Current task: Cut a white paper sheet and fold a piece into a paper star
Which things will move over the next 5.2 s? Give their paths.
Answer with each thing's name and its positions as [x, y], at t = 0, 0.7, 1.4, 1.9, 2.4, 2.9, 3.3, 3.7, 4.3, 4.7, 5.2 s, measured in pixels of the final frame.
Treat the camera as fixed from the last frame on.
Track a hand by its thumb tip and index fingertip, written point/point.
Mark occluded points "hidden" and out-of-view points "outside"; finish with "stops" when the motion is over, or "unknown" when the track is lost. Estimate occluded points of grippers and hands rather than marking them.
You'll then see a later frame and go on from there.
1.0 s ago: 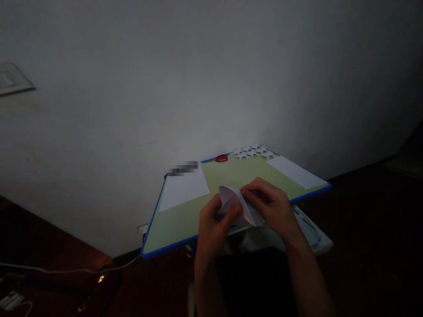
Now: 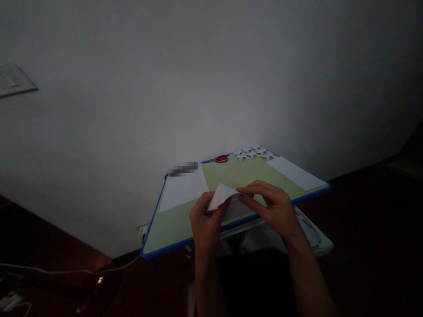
folded white paper: [230, 202] [229, 201] [229, 212] [230, 212] [228, 214] [238, 223] [236, 227] [225, 217] [233, 206] [236, 205] [239, 206]
left hand: [228, 198]/[225, 196] [231, 202]/[222, 187] [228, 210]/[225, 200] [232, 207]/[226, 202] [230, 207]/[222, 202] [243, 213]/[235, 203] [237, 213]/[230, 207] [223, 205]/[216, 201] [230, 197]/[216, 187] [224, 203]/[221, 191] [233, 199]/[225, 191]
right hand: [241, 198]/[236, 194] [239, 198]/[231, 189] [242, 203]/[231, 196] [241, 206]/[231, 197] [239, 204]/[238, 204] [240, 208]/[239, 204] [239, 210]/[244, 209] [244, 204]/[249, 208] [239, 196]/[232, 189] [244, 193]/[236, 185] [241, 199]/[234, 190]

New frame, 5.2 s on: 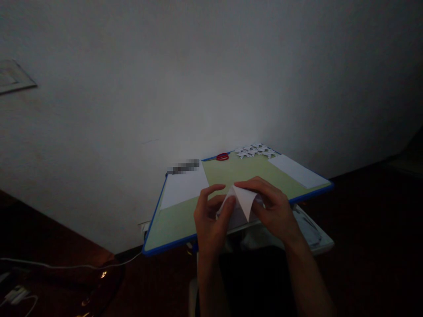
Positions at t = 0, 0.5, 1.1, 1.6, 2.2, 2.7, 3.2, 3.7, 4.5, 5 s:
left hand: [234, 197]/[226, 189] [231, 198]/[231, 199] [234, 199]/[233, 197] [227, 194]/[234, 192] [232, 204]/[231, 188] [240, 204]/[236, 190] [236, 204]/[233, 190] [234, 201]/[231, 189] [233, 200]/[235, 195] [239, 202]/[242, 198]
right hand: [242, 196]/[234, 188] [244, 203]/[230, 196] [244, 199]/[233, 191] [245, 195]/[230, 184] [247, 196]/[235, 183] [247, 195]/[237, 187] [248, 200]/[240, 188] [248, 193]/[244, 180] [243, 198]/[243, 176] [243, 201]/[240, 186]

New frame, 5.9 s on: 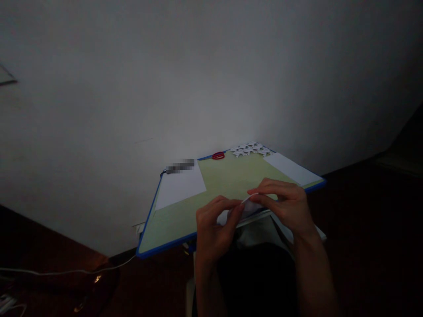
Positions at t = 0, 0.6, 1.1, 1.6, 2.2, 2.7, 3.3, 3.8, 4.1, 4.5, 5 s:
folded white paper: [247, 208] [248, 210] [250, 211] [249, 204] [254, 212] [251, 215] [246, 218] [244, 225] [242, 225] [243, 214] [247, 214]
left hand: [243, 207]/[246, 210] [239, 202]/[242, 203] [240, 203]/[242, 203] [240, 201]/[243, 204] [248, 208]/[251, 211] [241, 206]/[244, 209] [235, 199]/[236, 207] [229, 196]/[231, 208] [228, 196]/[228, 205] [231, 202]/[232, 208] [238, 208]/[241, 209]
right hand: [248, 197]/[249, 197] [250, 187]/[245, 192] [251, 189]/[253, 199] [268, 177]/[256, 188] [254, 184]/[264, 206] [249, 192]/[254, 203] [245, 197]/[244, 202] [239, 203]/[233, 203] [239, 205]/[234, 204] [242, 201]/[241, 204] [243, 206]/[242, 208]

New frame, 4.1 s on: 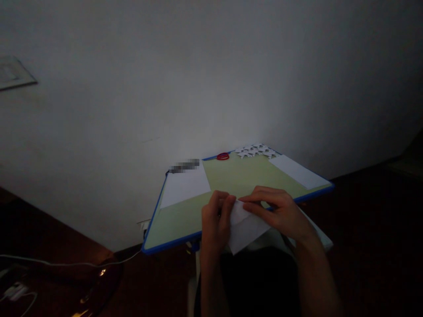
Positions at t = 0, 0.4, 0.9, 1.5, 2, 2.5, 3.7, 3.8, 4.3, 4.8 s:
folded white paper: [246, 225] [247, 214] [251, 214] [249, 220] [245, 223] [246, 211] [242, 213] [243, 213] [247, 209] [253, 203]
left hand: [232, 196]/[232, 205] [235, 202]/[236, 208] [242, 208]/[245, 209] [240, 213]/[243, 221] [229, 217]/[231, 222] [232, 208]/[234, 212] [239, 209]/[241, 215] [238, 210]/[241, 215] [230, 208]/[234, 214] [236, 207]/[232, 196]
right hand: [243, 205]/[238, 204] [246, 202]/[245, 205] [247, 207]/[246, 208] [251, 212]/[254, 217] [263, 212]/[264, 219] [264, 199]/[261, 201] [247, 205]/[251, 208] [248, 206]/[252, 209] [256, 197]/[261, 200] [264, 186]/[267, 191]

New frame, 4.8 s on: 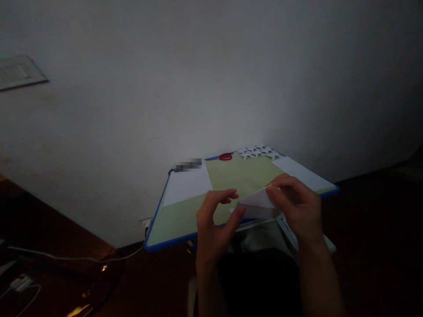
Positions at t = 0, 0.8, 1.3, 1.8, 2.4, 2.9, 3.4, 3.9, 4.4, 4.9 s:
folded white paper: [256, 204] [243, 211] [245, 213] [246, 205] [248, 204] [248, 213] [246, 217] [249, 218] [246, 220] [227, 186]
left hand: [239, 207]/[236, 196] [234, 206]/[224, 201] [238, 208]/[232, 210] [236, 208]/[229, 209] [241, 208]/[236, 207] [245, 204]/[240, 216] [239, 200]/[240, 202] [241, 199]/[240, 208] [237, 197]/[239, 197] [217, 187]/[212, 187]
right hand: [269, 187]/[271, 193] [252, 203]/[250, 195] [256, 205]/[252, 183] [252, 203]/[261, 164] [252, 201]/[256, 170] [250, 203]/[251, 200] [253, 200]/[250, 202] [254, 195]/[252, 198] [262, 208]/[247, 204] [240, 215]/[244, 169]

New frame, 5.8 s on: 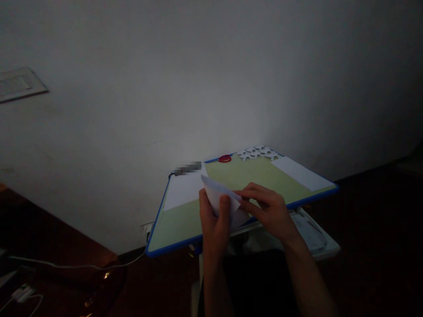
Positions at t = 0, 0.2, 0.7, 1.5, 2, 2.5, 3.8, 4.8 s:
folded white paper: [226, 201] [227, 203] [231, 209] [230, 218] [229, 219] [230, 217] [231, 220] [224, 218]
left hand: [224, 192]/[220, 191] [223, 190]/[217, 194] [232, 204]/[222, 187] [226, 199]/[223, 203] [223, 197]/[223, 203] [219, 191]/[220, 198] [198, 196]/[209, 204] [189, 199]/[205, 199]
right hand: [236, 202]/[230, 195] [235, 204]/[228, 196] [237, 203]/[230, 197] [234, 210]/[228, 203] [233, 210]/[231, 209] [232, 208]/[233, 210] [236, 206]/[236, 211] [229, 209]/[228, 213]

